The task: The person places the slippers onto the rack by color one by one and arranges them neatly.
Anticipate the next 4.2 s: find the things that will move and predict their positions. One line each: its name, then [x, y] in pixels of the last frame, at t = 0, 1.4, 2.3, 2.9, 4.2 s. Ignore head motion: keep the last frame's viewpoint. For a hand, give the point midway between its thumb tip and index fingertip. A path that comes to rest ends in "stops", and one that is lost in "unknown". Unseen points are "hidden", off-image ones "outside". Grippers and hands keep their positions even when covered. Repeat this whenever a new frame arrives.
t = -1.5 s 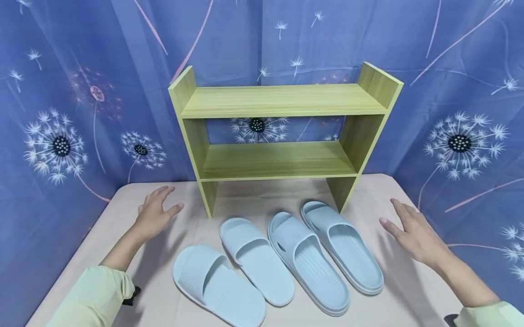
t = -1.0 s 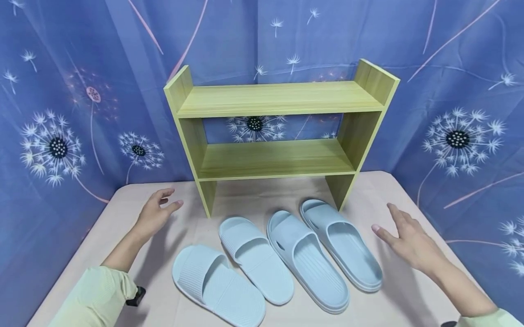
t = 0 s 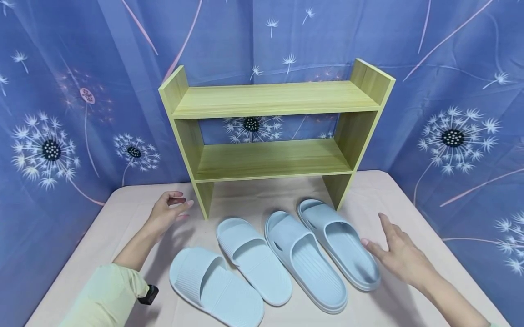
left hand: [188, 197] [201, 198] stops
right hand: [375, 227] [365, 241] [362, 245] [359, 254] [361, 262]

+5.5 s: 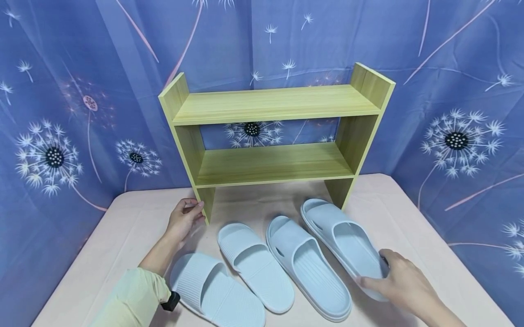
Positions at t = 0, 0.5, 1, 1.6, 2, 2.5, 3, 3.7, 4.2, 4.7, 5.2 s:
light blue slipper with side cutouts: [346, 247] [351, 244] [358, 223] [361, 193] [360, 178] [358, 149] [348, 122] [339, 101] [333, 99] stops
right hand: [371, 267] [378, 268] [387, 252] [395, 229] [396, 215] [393, 183] [382, 152] [370, 124] [361, 117] [353, 121] [358, 114]

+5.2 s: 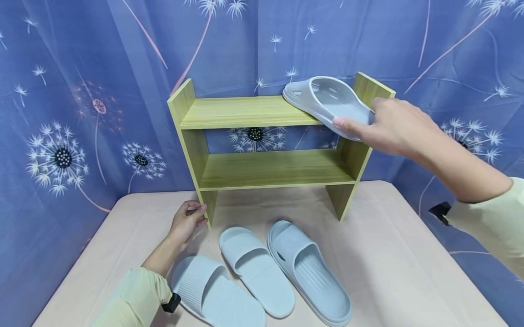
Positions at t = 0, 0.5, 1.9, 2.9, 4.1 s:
right hand: [359, 120] [373, 135] [350, 236] [332, 284] [331, 306]

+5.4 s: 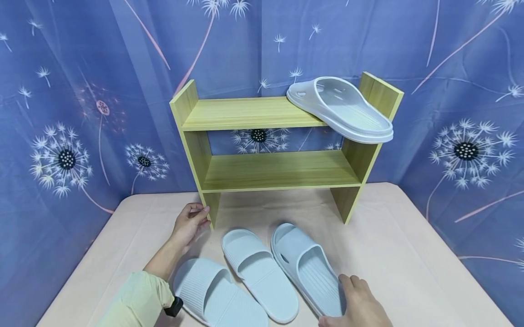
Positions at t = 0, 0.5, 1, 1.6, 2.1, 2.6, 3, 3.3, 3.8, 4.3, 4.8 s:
light blue slipper with side cutouts: [313, 273] [314, 273] [315, 271] [318, 262] [319, 251] [320, 232] [319, 214] [318, 200] [313, 174] [301, 147] [295, 131]
right hand: [333, 299] [336, 298] [340, 297] [343, 289] [345, 283] [350, 269] [351, 254] [352, 243] [348, 218] [338, 190] [329, 171]

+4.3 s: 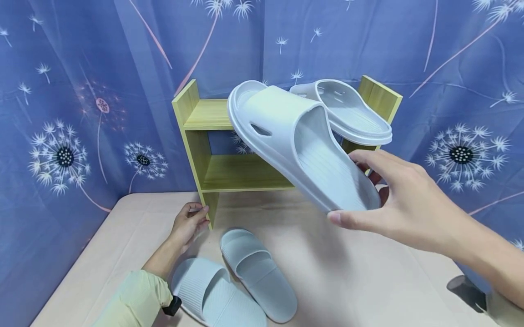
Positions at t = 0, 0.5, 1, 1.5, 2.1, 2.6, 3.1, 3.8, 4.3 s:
light blue slipper with side cutouts: [305, 147] [299, 132] [292, 122] [280, 108] [273, 107] [266, 111] [257, 115] stops
right hand: [340, 190] [331, 172] [322, 153] [308, 133] [296, 128] [285, 129] [273, 133] [272, 129] [279, 174]

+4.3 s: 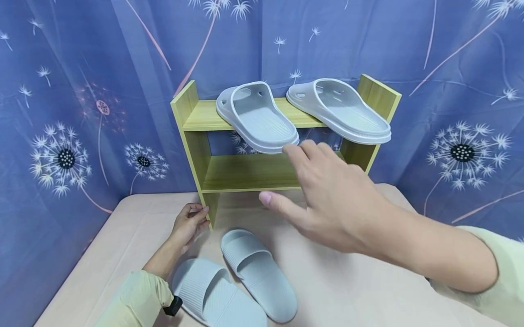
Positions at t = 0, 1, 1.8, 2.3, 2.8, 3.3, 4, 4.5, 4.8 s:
right hand: [276, 173] [297, 245] [297, 260] [294, 271] [290, 276] [286, 283] [280, 289] [276, 293] [275, 295]

